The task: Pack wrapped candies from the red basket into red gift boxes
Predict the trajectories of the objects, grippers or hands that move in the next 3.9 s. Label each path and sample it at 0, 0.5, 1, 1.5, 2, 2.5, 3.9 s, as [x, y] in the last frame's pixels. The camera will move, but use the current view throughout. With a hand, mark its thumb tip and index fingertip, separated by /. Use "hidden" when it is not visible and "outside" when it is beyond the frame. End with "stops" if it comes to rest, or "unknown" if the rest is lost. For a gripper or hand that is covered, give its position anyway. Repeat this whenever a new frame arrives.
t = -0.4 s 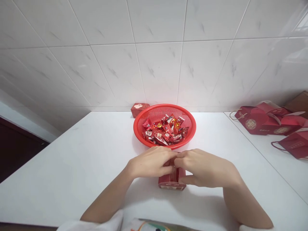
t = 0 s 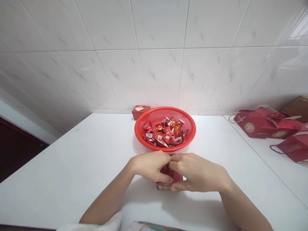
small red gift box: [169, 176] [170, 174] [170, 176] [178, 171] [185, 169] [189, 165] hidden
left hand: [169, 182]/[166, 180] [167, 190]/[173, 170] [167, 200]/[181, 160] [171, 186]/[177, 148] [184, 186]/[180, 164] [190, 181]/[187, 161] [189, 190]/[195, 181]
right hand: [172, 190]/[175, 182] [169, 195]/[173, 182] [170, 214]/[170, 192] [183, 175]/[187, 183] [188, 168]/[186, 157] [188, 169]/[191, 157] [254, 123]/[268, 117]

